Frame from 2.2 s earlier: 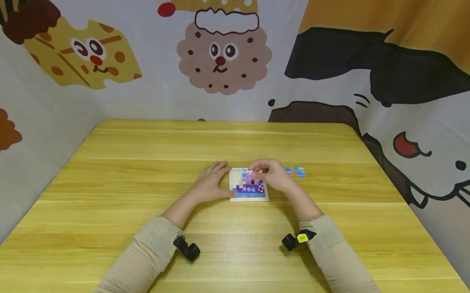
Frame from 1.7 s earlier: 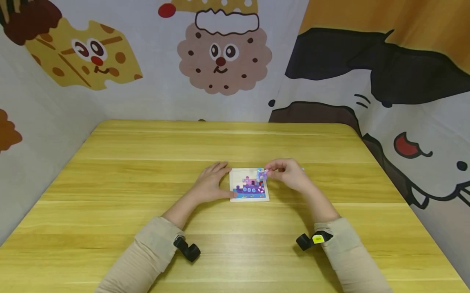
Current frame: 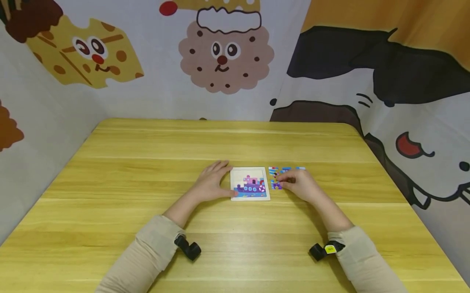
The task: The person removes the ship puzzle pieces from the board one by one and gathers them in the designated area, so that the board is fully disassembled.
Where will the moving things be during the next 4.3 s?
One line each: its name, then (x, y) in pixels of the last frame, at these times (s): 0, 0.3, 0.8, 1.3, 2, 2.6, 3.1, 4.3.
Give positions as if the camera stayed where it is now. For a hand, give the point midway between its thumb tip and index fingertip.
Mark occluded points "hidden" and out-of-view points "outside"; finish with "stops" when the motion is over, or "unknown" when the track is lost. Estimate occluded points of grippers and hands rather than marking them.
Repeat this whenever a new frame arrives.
right hand: (280, 183) (279, 178) (262, 181) (255, 182) (251, 182) (251, 183) (251, 182) (253, 177)

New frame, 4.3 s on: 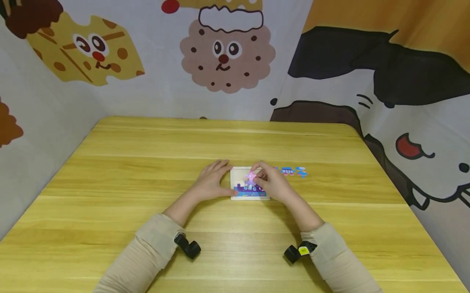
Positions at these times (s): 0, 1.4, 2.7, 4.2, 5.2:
pink ship cabin puzzle piece: (251, 179) (290, 180) (291, 185) hidden hidden
right hand: (253, 176) (294, 177) (293, 181) (267, 182) (262, 185)

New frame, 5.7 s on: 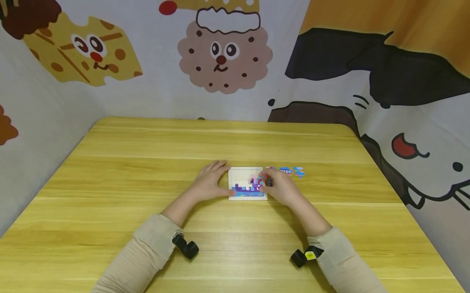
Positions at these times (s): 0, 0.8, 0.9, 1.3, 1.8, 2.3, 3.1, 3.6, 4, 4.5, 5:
pink and purple ship stern puzzle piece: (256, 182) (257, 181) (257, 181) (259, 180) (270, 182) (290, 181) (306, 182) (303, 184) stops
right hand: (260, 184) (261, 183) (261, 183) (264, 179) (275, 180) (294, 180) (311, 180) (308, 182) (307, 184) (307, 184) (300, 179)

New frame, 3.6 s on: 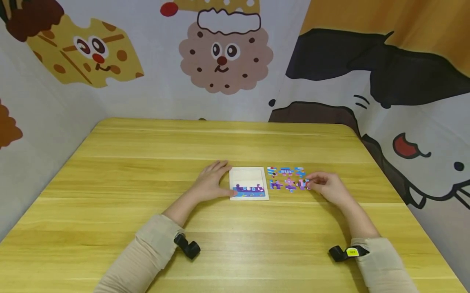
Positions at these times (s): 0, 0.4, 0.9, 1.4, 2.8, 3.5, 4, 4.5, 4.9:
right hand: (309, 182) (308, 184) (308, 184) (300, 178) (247, 188) (244, 190) (241, 188) stops

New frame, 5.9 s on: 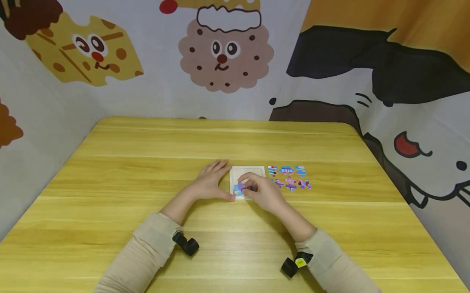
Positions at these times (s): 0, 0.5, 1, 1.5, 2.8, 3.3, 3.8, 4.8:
blue sea corner puzzle piece: (239, 189) (241, 189) (256, 186) (272, 192) (277, 198) (278, 198) (278, 199) hidden
right hand: (241, 187) (244, 184) (259, 183) (276, 189) (279, 195) (280, 194) (272, 190) (252, 190)

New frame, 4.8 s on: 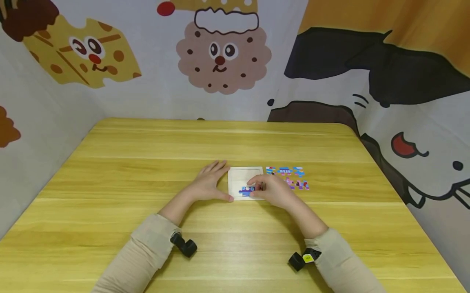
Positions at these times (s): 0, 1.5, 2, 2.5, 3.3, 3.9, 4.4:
blue and purple ship hull puzzle piece: (247, 192) (247, 191) (247, 192) (247, 191) (247, 191) (247, 190) (255, 185)
right hand: (250, 191) (250, 193) (250, 193) (250, 193) (251, 192) (252, 190) (260, 185)

